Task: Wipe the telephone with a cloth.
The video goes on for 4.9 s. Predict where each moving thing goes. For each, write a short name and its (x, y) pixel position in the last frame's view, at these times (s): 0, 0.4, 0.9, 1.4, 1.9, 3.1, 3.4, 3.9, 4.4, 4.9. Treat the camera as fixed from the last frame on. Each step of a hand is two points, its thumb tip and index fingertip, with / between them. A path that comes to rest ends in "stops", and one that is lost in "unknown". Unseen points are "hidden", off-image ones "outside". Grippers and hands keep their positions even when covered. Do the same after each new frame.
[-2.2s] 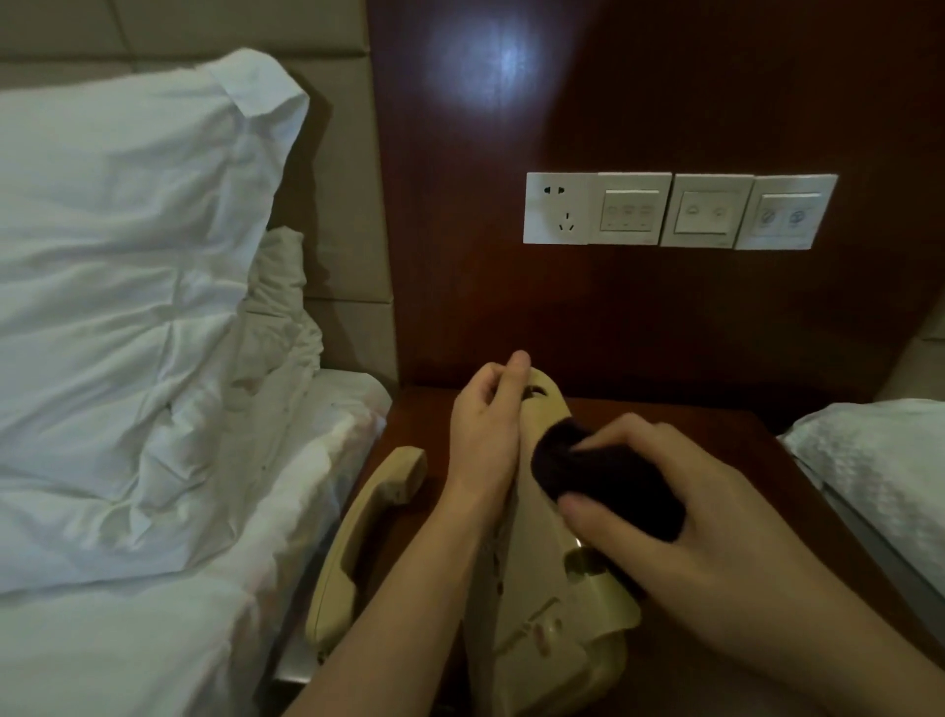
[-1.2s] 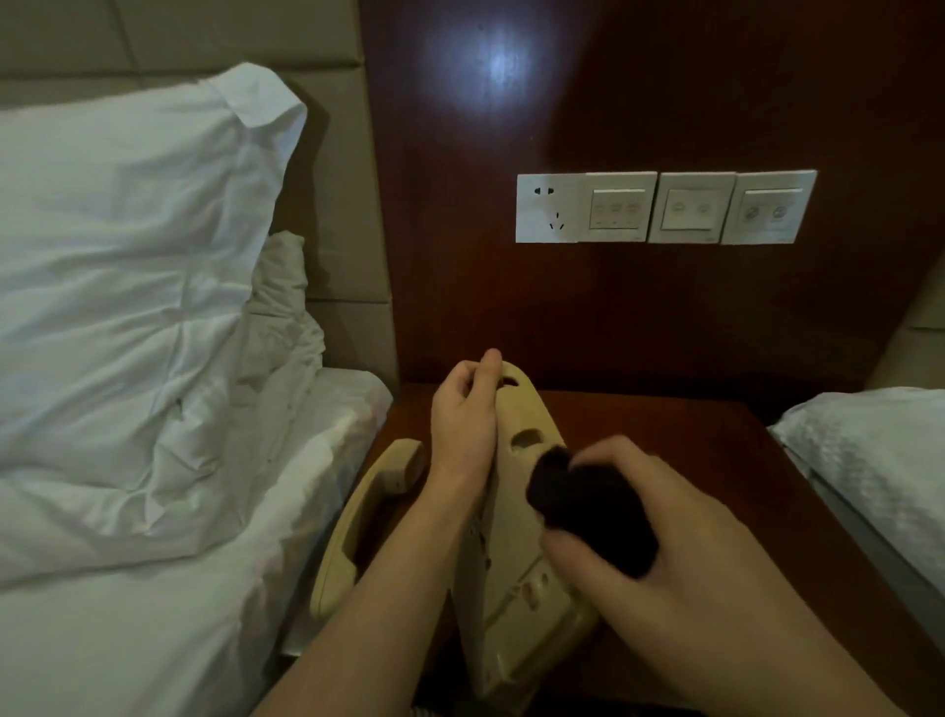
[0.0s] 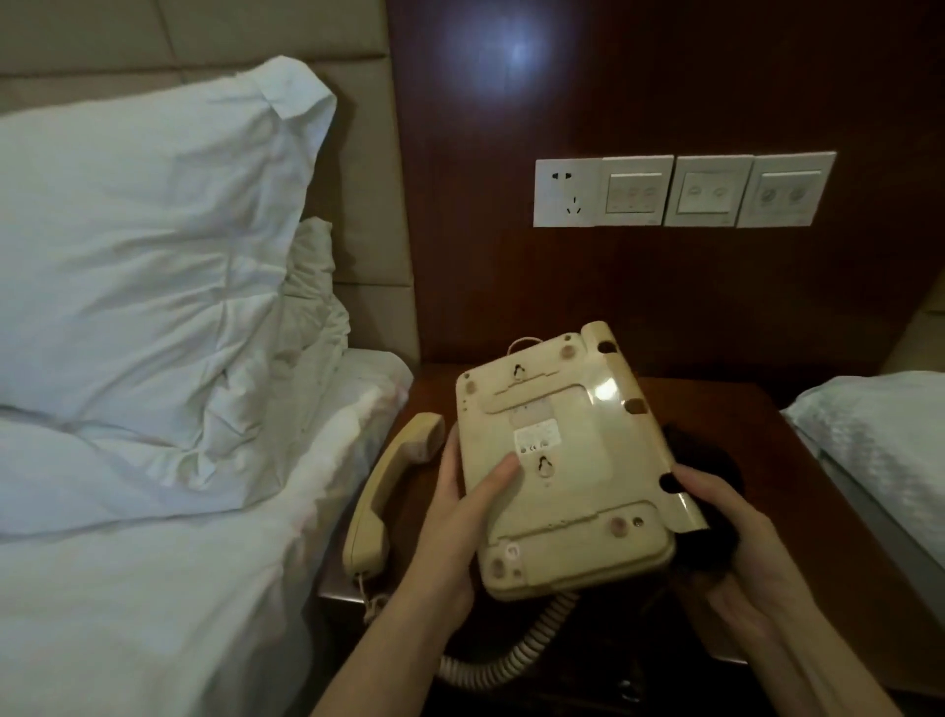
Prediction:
beige telephone base: (569, 466) (530, 449) (557, 407) (612, 475) (614, 492) (601, 495) (601, 495) (601, 495) (587, 479) (467, 389)
beige telephone handset: (382, 485) (382, 485) (382, 485) (382, 485) (382, 485) (419, 469) (518, 463) (559, 473) (530, 464) (416, 360)
dark cloth: (704, 503) (665, 461) (602, 466) (714, 514) (726, 525) (711, 519) (707, 516) (710, 519) (699, 511) (557, 421)
left hand: (523, 465)/(480, 421) (506, 450)/(471, 413) (587, 414)/(537, 344) (656, 443)/(652, 415) (498, 444)/(464, 414) (427, 415)/(428, 406) (525, 411)/(514, 376) (555, 431)/(523, 411) (562, 446)/(525, 462) (449, 336)/(419, 361)
right hand: (668, 475)/(635, 465) (616, 468)/(652, 439) (589, 390)/(577, 379) (664, 462)/(652, 478) (677, 489)/(682, 493) (670, 492)/(667, 493) (663, 485)/(659, 484) (664, 488)/(663, 490) (656, 471)/(646, 460) (525, 380)/(518, 378)

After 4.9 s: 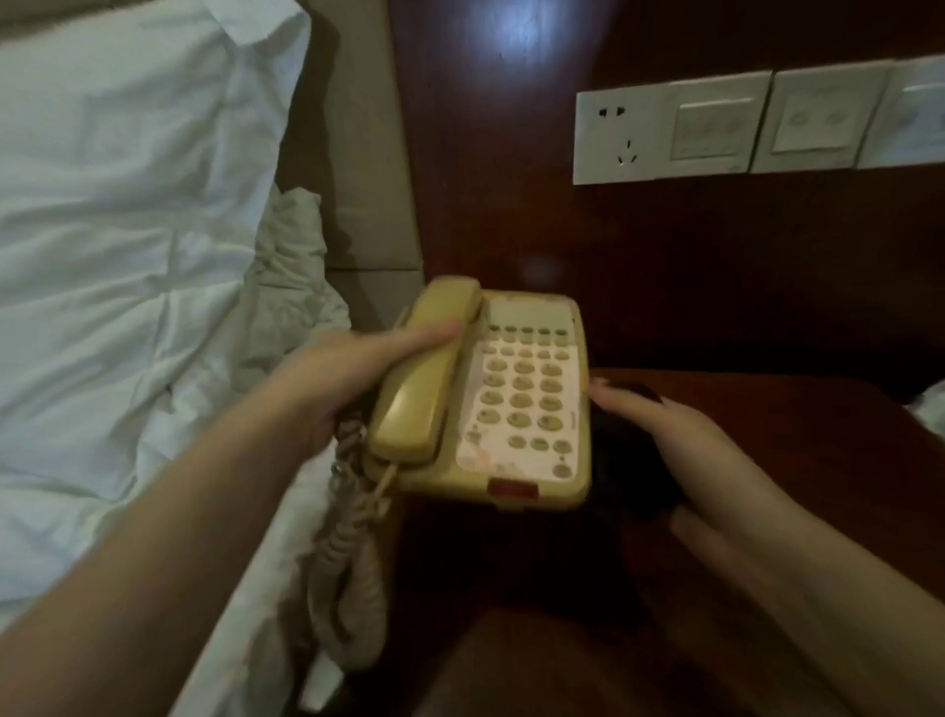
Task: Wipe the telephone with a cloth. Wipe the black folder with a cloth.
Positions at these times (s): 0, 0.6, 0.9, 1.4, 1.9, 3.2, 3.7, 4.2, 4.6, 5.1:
beige telephone handset: (425, 367) (451, 380) stops
dark cloth: (631, 451) (581, 432) (579, 429) outside hidden hidden outside (927, 665) (876, 707) (737, 552)
black leather folder: hidden hidden hidden outside outside outside outside (701, 509) (621, 601) (680, 673)
left hand: (471, 332)/(431, 365) (472, 345)/(445, 376) (467, 347)/(424, 377) (792, 491)/(775, 471) outside outside outside (732, 608)/(672, 535) (530, 495)/(589, 519) (571, 520)/(635, 537)
right hand: (582, 392)/(569, 387) (547, 383)/(549, 387) (548, 386)/(549, 389) (890, 529)/(860, 496) unknown

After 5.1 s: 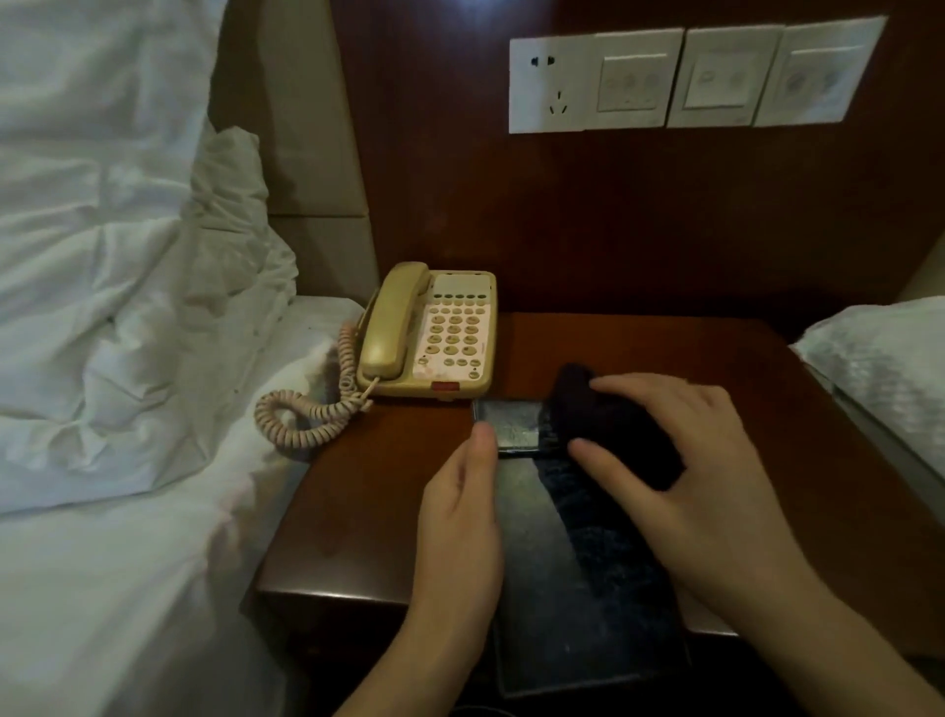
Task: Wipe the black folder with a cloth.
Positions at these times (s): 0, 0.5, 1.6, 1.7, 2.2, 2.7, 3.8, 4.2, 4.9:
dark cloth: (608, 429) (571, 432) (606, 440) (610, 440) (635, 432) (609, 435) (678, 448) (671, 443) (592, 476)
black leather folder: (576, 540) (585, 560) (586, 560) (583, 557) (567, 545) (580, 548) (594, 535) (594, 535) (544, 496)
left hand: (487, 420)/(540, 433) (507, 424)/(559, 440) (498, 434)/(548, 465) (501, 431)/(541, 480) (483, 426)/(511, 493) (507, 433)/(527, 502) (551, 448)/(527, 380) (524, 434)/(555, 444) (466, 420)/(520, 416)
right hand: (569, 445)/(587, 377) (544, 438)/(555, 373) (570, 429)/(574, 393) (576, 427)/(581, 396) (602, 424)/(608, 396) (577, 430)/(585, 397) (655, 415)/(669, 381) (649, 411)/(668, 381) (557, 473)/(574, 428)

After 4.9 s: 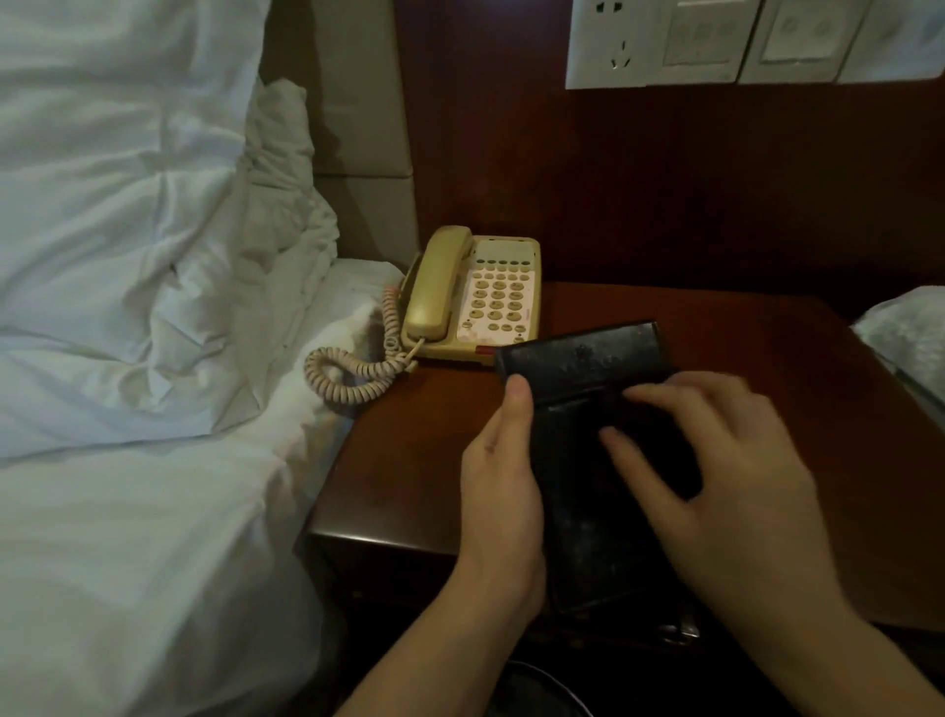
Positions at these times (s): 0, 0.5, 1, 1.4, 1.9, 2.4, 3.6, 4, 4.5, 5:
dark cloth: (653, 441) (644, 442) (703, 414) (669, 426) (701, 416) (623, 460) (676, 435) (583, 493) (641, 415) (669, 447)
black leather folder: (594, 461) (614, 471) (607, 472) (584, 466) (623, 442) (589, 397) (545, 400) (534, 394) (591, 463) (582, 450)
left hand: (524, 379)/(576, 379) (538, 396)/(594, 411) (530, 386)/(570, 425) (509, 376)/(567, 411) (584, 393)/(608, 380) (538, 384)/(597, 391) (498, 382)/(527, 370) (475, 387)/(512, 369) (540, 413)/(586, 421) (528, 409)/(567, 402)
right hand: (617, 435)/(632, 393) (605, 422)/(630, 399) (661, 388)/(694, 386) (634, 400)/(659, 382) (665, 392)/(701, 371) (582, 466)/(594, 416) (636, 428)/(666, 402) (546, 502)/(574, 458) (603, 403)/(631, 380) (614, 430)/(662, 402)

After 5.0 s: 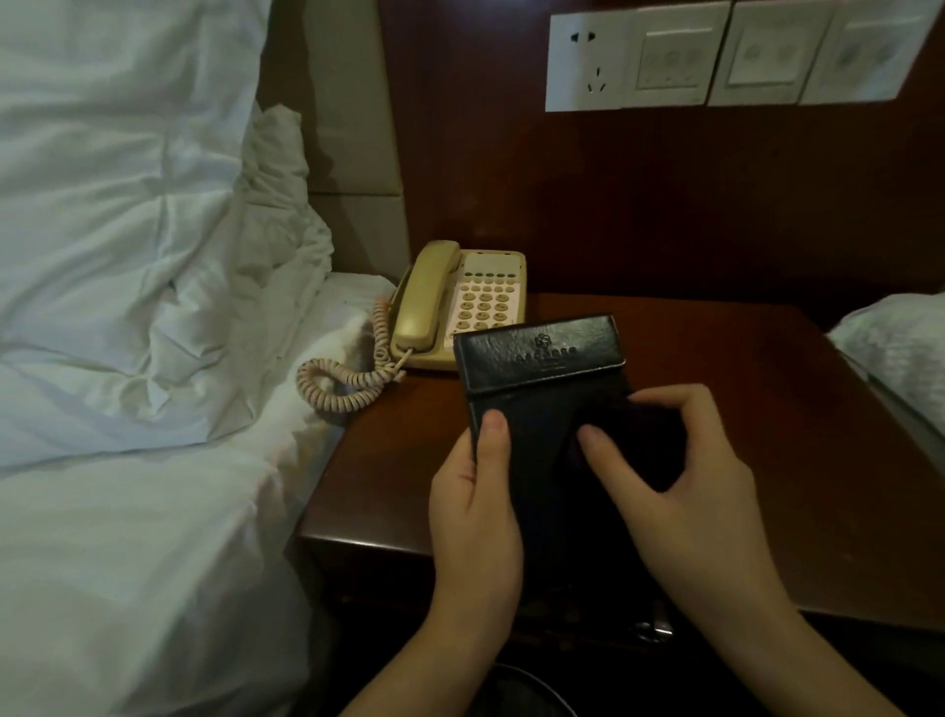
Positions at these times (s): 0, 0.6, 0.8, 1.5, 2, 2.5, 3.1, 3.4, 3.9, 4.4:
dark cloth: (632, 446) (687, 474) (693, 487) (678, 403) (624, 398) (655, 403) (586, 394) (613, 372) (640, 401) (593, 455)
black leather folder: (554, 451) (609, 509) (604, 528) (620, 564) (601, 561) (590, 555) (613, 566) (615, 558) (578, 550) (578, 531)
left hand: (502, 412)/(541, 406) (545, 423)/(517, 376) (489, 356)/(500, 369) (531, 398)/(556, 484) (522, 398)/(536, 489) (504, 387)/(546, 447) (546, 414)/(588, 434) (572, 424)/(583, 477) (515, 406)/(540, 453) (495, 389)/(539, 411)
right hand: (581, 432)/(625, 405) (641, 471)/(671, 436) (639, 490)/(669, 454) (619, 393)/(683, 349) (589, 399)/(616, 353) (620, 395)/(666, 350) (550, 407)/(563, 347) (569, 375)/(601, 323) (604, 397)/(637, 360) (565, 452)/(589, 407)

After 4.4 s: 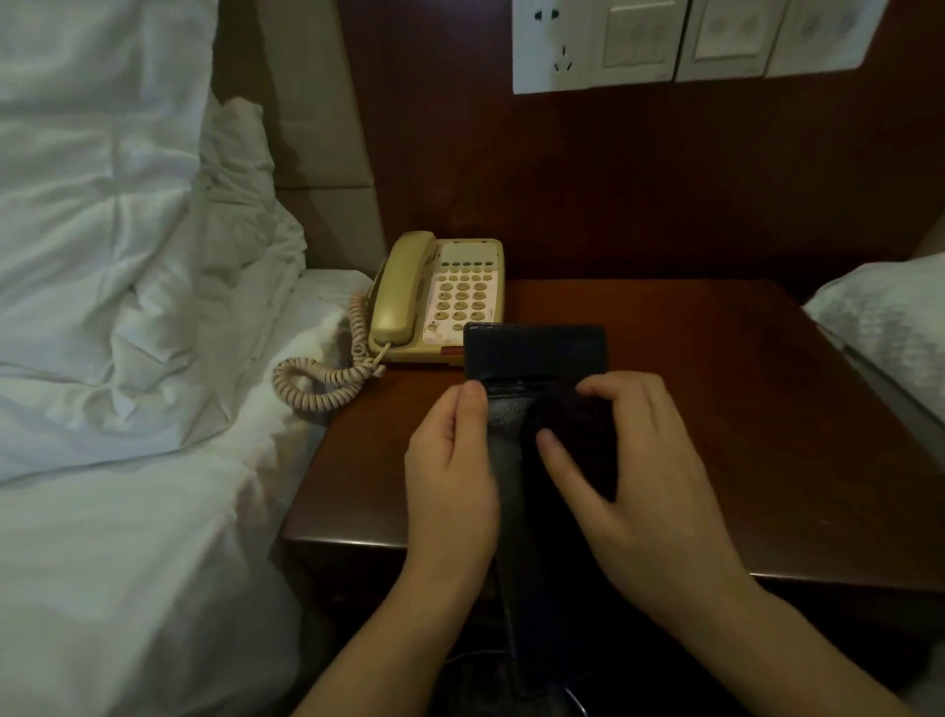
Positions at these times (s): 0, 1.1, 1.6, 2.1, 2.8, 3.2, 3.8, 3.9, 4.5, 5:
dark cloth: (571, 441) (569, 449) (563, 451) (586, 415) (675, 433) (668, 457) (705, 424) (707, 425) (703, 447) (657, 428)
black leather folder: (561, 517) (602, 517) (595, 527) (613, 532) (579, 518) (573, 514) (593, 488) (595, 485) (560, 471) (553, 492)
left hand: (471, 380)/(517, 400) (511, 390)/(541, 431) (501, 399)/(543, 425) (508, 406)/(550, 432) (479, 386)/(525, 404) (497, 380)/(507, 348) (526, 402)/(489, 364) (525, 397)/(487, 359) (495, 383)/(457, 350) (614, 404)/(445, 340)
right hand: (544, 439)/(566, 393) (529, 469)/(546, 413) (520, 471)/(534, 414) (548, 419)/(574, 377) (636, 412)/(669, 391) (619, 445)/(659, 412) (652, 419)/(689, 383) (653, 419)/(688, 381) (695, 400)/(664, 390) (606, 428)/(623, 385)

